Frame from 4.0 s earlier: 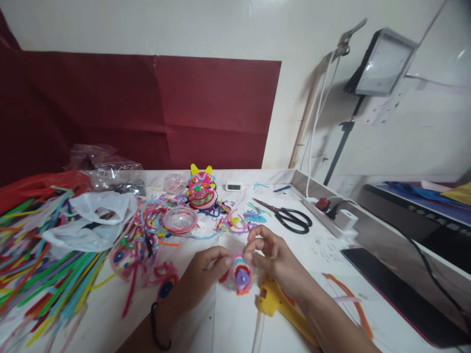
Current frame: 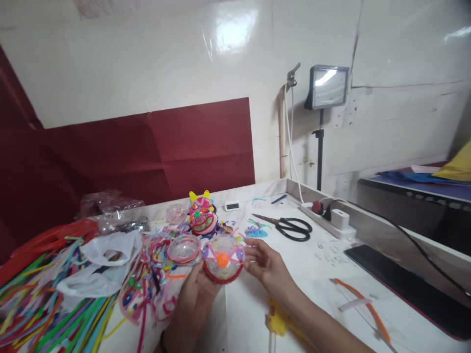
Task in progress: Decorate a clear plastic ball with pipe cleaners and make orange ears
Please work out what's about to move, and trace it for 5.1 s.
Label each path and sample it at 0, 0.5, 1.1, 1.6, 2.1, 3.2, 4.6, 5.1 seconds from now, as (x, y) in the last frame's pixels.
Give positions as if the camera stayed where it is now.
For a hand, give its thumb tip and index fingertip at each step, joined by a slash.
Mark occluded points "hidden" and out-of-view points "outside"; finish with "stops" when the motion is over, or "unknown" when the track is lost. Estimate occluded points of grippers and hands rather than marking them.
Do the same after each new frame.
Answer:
clear plastic ball with purple eyes and orange nose: (223, 259) (226, 256) (227, 254) (229, 256) (229, 256) (226, 257) (225, 256) (215, 253)
right hand: (241, 263)/(244, 244) (244, 257)/(248, 239) (246, 255)/(250, 239) (247, 252)/(251, 239) (245, 252)/(252, 245) (239, 274)/(245, 283) (241, 272)/(245, 286) (249, 261)/(252, 274)

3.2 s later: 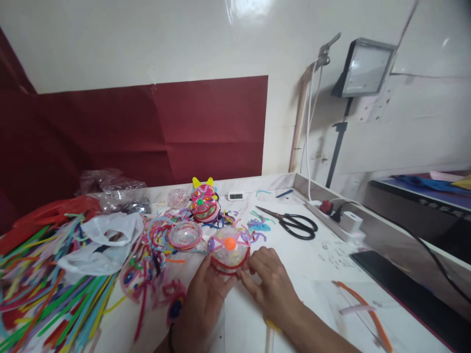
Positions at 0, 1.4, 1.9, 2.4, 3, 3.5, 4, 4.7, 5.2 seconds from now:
clear plastic ball with purple eyes and orange nose: (229, 250) (229, 250) (218, 245) (224, 244) (233, 252) (234, 254) (232, 252) (228, 255) (228, 260)
left hand: (215, 253)/(223, 240) (213, 254)/(222, 246) (200, 251)/(208, 236) (204, 249)/(213, 234) (212, 252)/(220, 237) (212, 253)/(221, 238) (211, 255)/(214, 245) (212, 267)/(213, 252) (217, 273)/(217, 262)
right hand: (242, 269)/(248, 279) (245, 269)/(248, 283) (254, 259)/(256, 272) (262, 246)/(263, 258) (253, 241)/(250, 253) (251, 246)/(253, 256) (254, 243)/(253, 248) (228, 278)/(226, 246) (223, 279)/(222, 246)

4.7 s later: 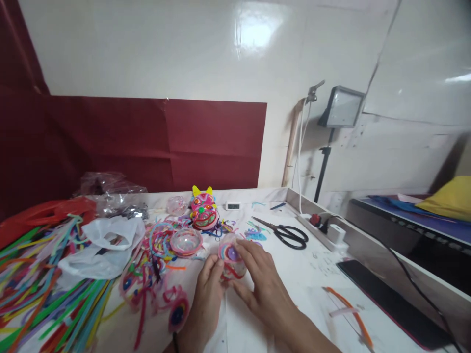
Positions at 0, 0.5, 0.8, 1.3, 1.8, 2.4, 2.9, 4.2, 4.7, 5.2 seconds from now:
clear plastic ball with purple eyes and orange nose: (233, 259) (232, 264) (232, 269) (233, 274) stops
yellow hot glue gun: (278, 306) (278, 306) (278, 306) (278, 306) (282, 299) (285, 294) (269, 316) (239, 316) (237, 319) (240, 321)
left hand: (216, 271)/(216, 257) (221, 277)/(221, 266) (221, 257)/(229, 253) (224, 259)/(229, 256) (217, 259)/(221, 257) (221, 260)/(220, 262) (220, 263)/(213, 250) (220, 265)/(221, 255) stops
right hand: (234, 279)/(234, 248) (228, 281)/(229, 248) (234, 289)/(226, 253) (250, 289)/(243, 248) unknown

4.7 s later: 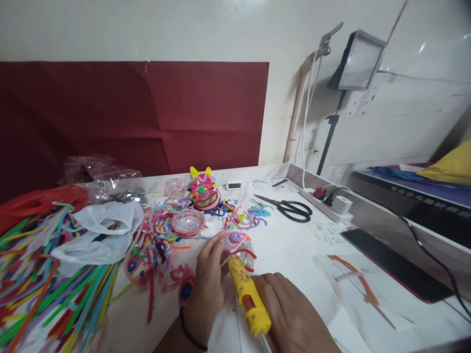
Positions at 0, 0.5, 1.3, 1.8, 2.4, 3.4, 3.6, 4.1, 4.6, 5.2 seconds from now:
clear plastic ball with purple eyes and orange nose: (238, 249) (238, 249) (239, 248) (240, 250) (242, 250) (236, 237) (235, 231) (239, 227) (244, 240) (250, 248)
yellow hot glue gun: (248, 295) (251, 296) (262, 292) (282, 270) (288, 270) (326, 280) stops
left hand: (225, 241)/(224, 233) (227, 241)/(226, 233) (226, 240)/(224, 232) (228, 241)/(225, 232) (230, 240)/(228, 231) (229, 238)/(221, 224) (236, 242)/(218, 223) (227, 235)/(207, 217) (226, 240)/(218, 218) (233, 239)/(241, 234)
right hand: (258, 303)/(248, 292) (267, 301)/(253, 293) (276, 308)/(263, 278) (295, 285)/(282, 260) (282, 268)/(275, 260) (240, 245)/(245, 253) (239, 243)/(244, 251) (255, 231)/(258, 231) (267, 221)/(265, 232) (274, 237)/(268, 240)

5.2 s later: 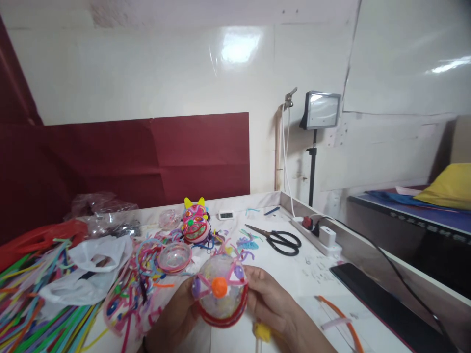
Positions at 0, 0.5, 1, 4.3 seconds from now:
clear plastic ball with purple eyes and orange nose: (221, 288) (223, 295) (229, 302) (226, 281)
left hand: (207, 278)/(217, 272) (208, 288)/(212, 284) (200, 299)/(210, 297) (204, 277)/(208, 281)
right hand: (242, 277)/(238, 279) (241, 287)/(235, 283) (240, 290)/(236, 281) (244, 275)/(235, 268)

